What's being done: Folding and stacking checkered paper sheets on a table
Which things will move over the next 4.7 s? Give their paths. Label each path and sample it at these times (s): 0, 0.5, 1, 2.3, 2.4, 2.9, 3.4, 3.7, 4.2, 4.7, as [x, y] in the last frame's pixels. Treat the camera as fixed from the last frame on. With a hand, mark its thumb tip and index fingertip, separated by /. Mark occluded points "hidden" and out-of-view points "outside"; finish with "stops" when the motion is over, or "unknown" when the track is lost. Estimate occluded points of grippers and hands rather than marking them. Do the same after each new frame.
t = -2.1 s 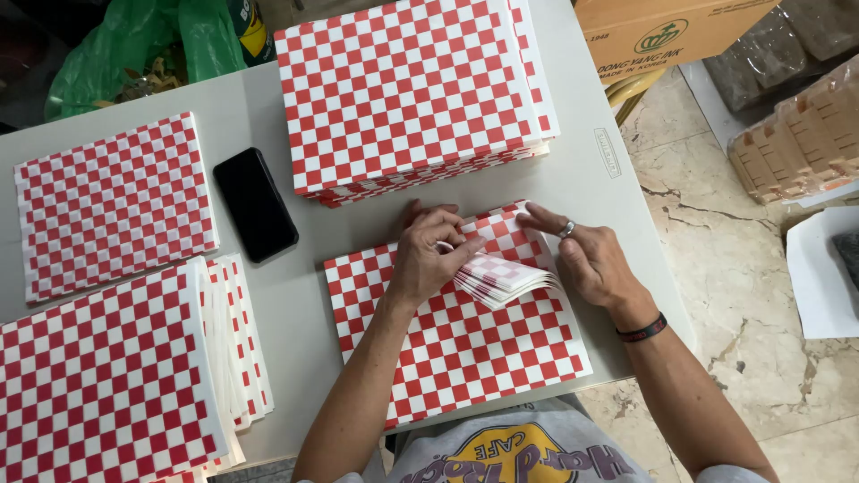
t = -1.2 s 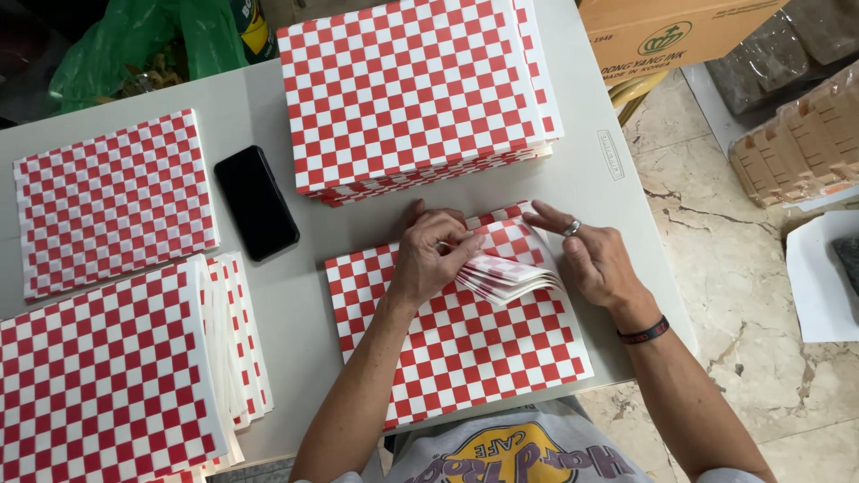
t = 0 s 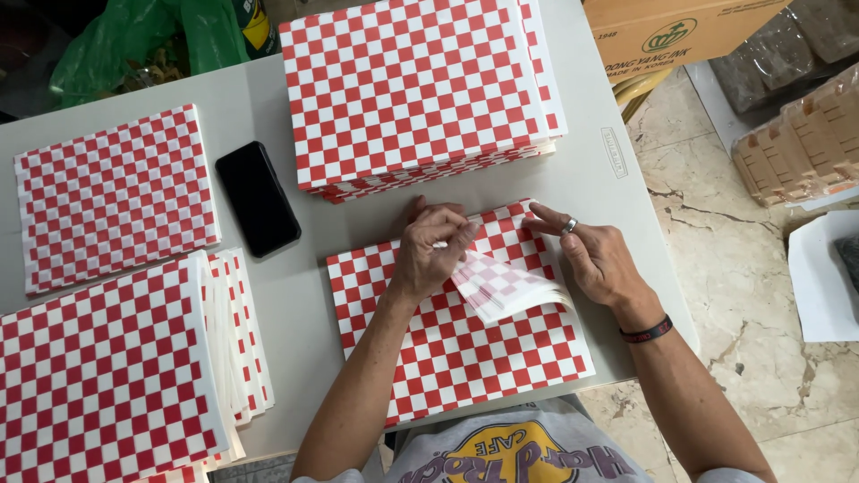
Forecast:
left hand: [481, 226]/[464, 261] [486, 244]/[469, 243] [482, 234]/[468, 252] [483, 238]/[464, 254] [483, 237]/[464, 253] [478, 235]/[461, 226] [483, 241]/[459, 254] [484, 243]/[471, 236] [479, 230]/[469, 257] [482, 236]/[462, 253]
right hand: [568, 237]/[533, 205] [571, 235]/[538, 195] [561, 238]/[533, 203] [532, 240]/[535, 252] [530, 240]/[534, 251] [566, 233]/[531, 215] [549, 243]/[521, 212] [580, 232]/[548, 193] [553, 239]/[525, 206] [554, 246]/[514, 217]

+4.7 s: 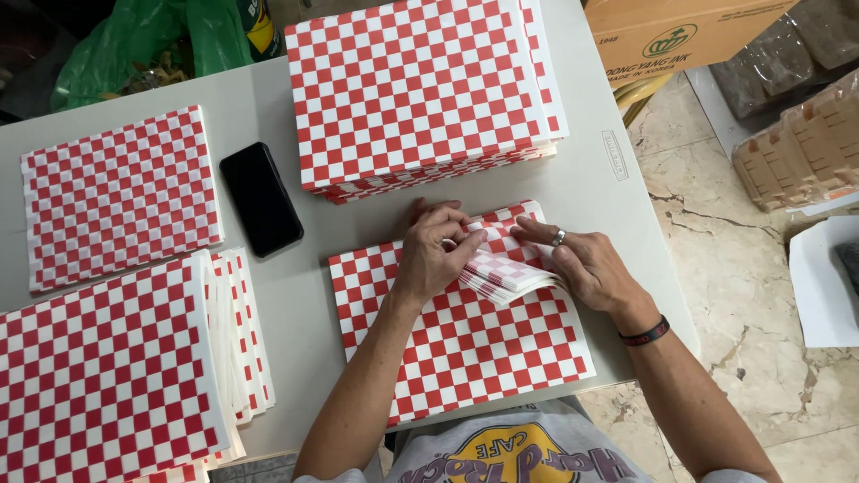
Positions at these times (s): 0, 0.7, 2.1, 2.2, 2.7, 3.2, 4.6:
left hand: [483, 237]/[463, 253] [484, 236]/[467, 253] [472, 229]/[463, 258] [485, 235]/[468, 262] [486, 237]/[464, 255] [484, 236]/[466, 255] [483, 238]/[469, 227]
right hand: [555, 247]/[516, 217] [549, 248]/[523, 212] [539, 216]/[550, 180] [529, 220]/[546, 185] [527, 214]/[540, 185] [529, 219]/[543, 187] [541, 205]/[545, 187]

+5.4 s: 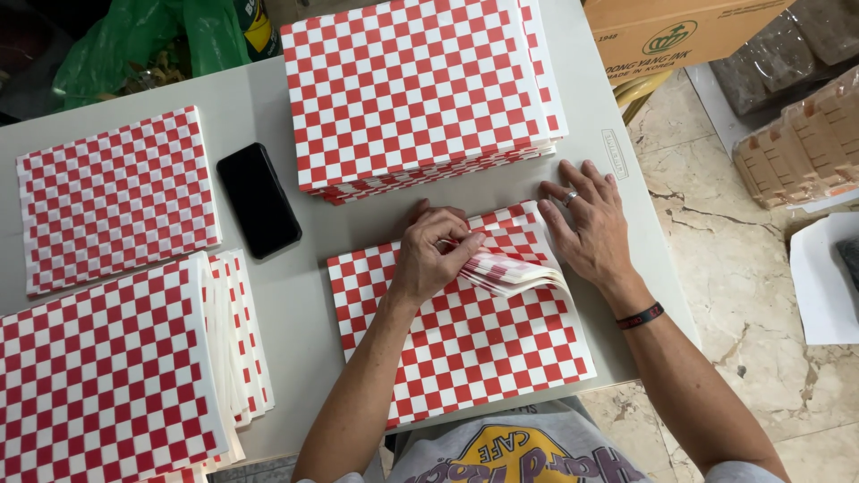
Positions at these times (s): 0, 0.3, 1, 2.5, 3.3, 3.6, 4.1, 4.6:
right hand: [541, 205]/[543, 185] [544, 204]/[543, 185] [531, 219]/[544, 185] [521, 222]/[545, 184] [519, 226]/[544, 184] [518, 226]/[544, 184] [534, 209]/[543, 184] [522, 220]/[543, 184]

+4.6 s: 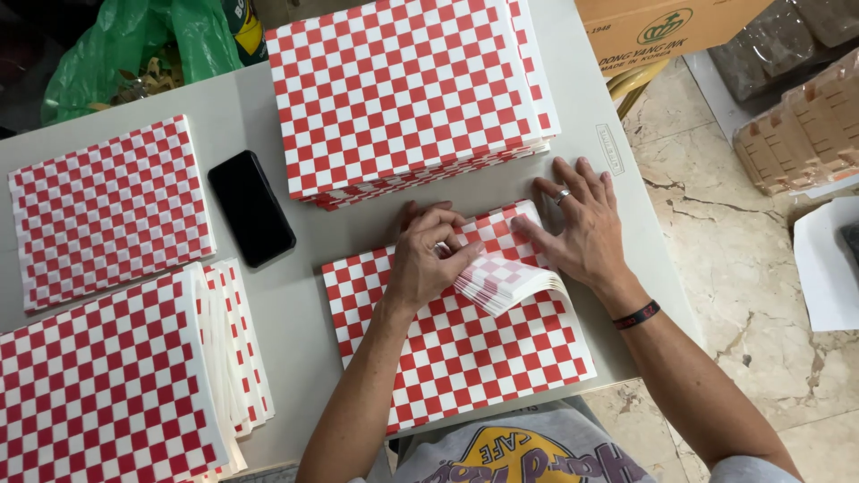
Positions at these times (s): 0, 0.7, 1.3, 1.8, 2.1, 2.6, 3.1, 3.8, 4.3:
left hand: [480, 250]/[457, 257] [480, 247]/[456, 254] [478, 238]/[460, 255] [478, 248]/[459, 256] [480, 242]/[462, 237] [479, 249]/[456, 256] [479, 238]/[460, 260] [480, 242]/[461, 242] [480, 242]/[456, 257]
right hand: [515, 221]/[535, 183] [515, 225]/[537, 184] [525, 215]/[536, 185] [513, 227]/[537, 184] [528, 210]/[536, 184] [516, 222]/[538, 184] [523, 219]/[537, 183] [529, 207]/[536, 184] [517, 223]/[538, 183]

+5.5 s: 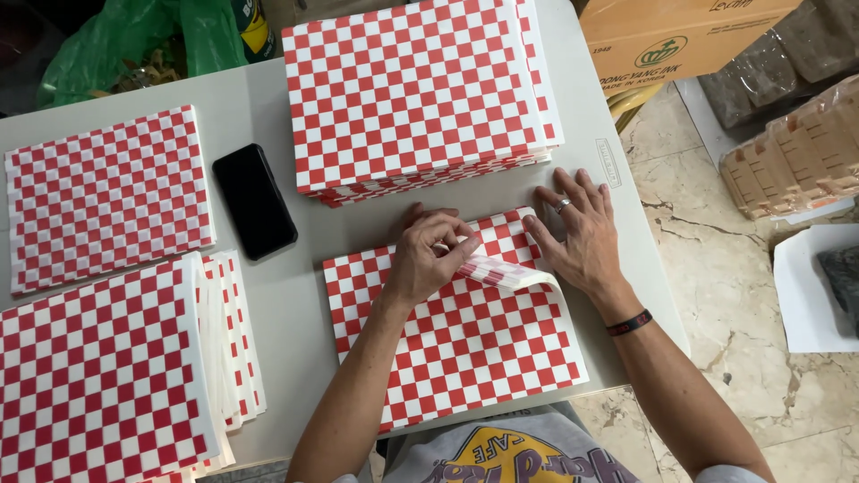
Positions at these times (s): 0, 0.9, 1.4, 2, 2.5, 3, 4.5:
left hand: [483, 244]/[458, 260] [480, 240]/[454, 261] [482, 247]/[465, 241] [480, 245]/[457, 256] [482, 240]/[456, 260] [487, 247]/[461, 232] [482, 248]/[458, 258]
right hand: [524, 220]/[537, 192] [523, 225]/[539, 191] [536, 210]/[539, 192] [517, 227]/[539, 191] [524, 224]/[539, 192] [539, 210]/[539, 192] [518, 227]/[540, 191]

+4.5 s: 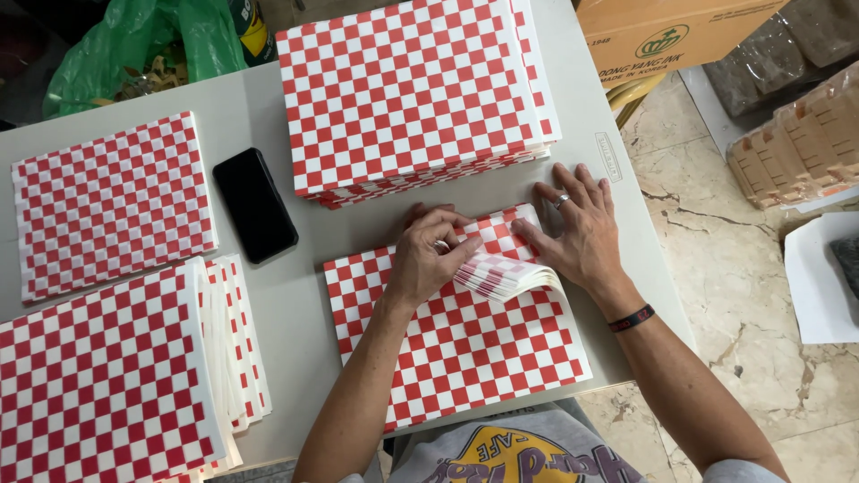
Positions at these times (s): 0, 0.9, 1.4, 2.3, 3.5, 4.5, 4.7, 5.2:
left hand: [479, 245]/[455, 256] [484, 242]/[461, 260] [485, 245]/[464, 247] [480, 241]/[459, 230] [482, 246]/[469, 238] [475, 247]/[478, 243] [468, 255]/[474, 257] [466, 255]/[474, 251]
right hand: [516, 223]/[537, 187] [521, 220]/[535, 187] [531, 209]/[535, 187] [536, 206]/[537, 188] [561, 203]/[546, 184] [529, 237]/[527, 245] [530, 235]/[529, 245] [521, 241]/[529, 251]

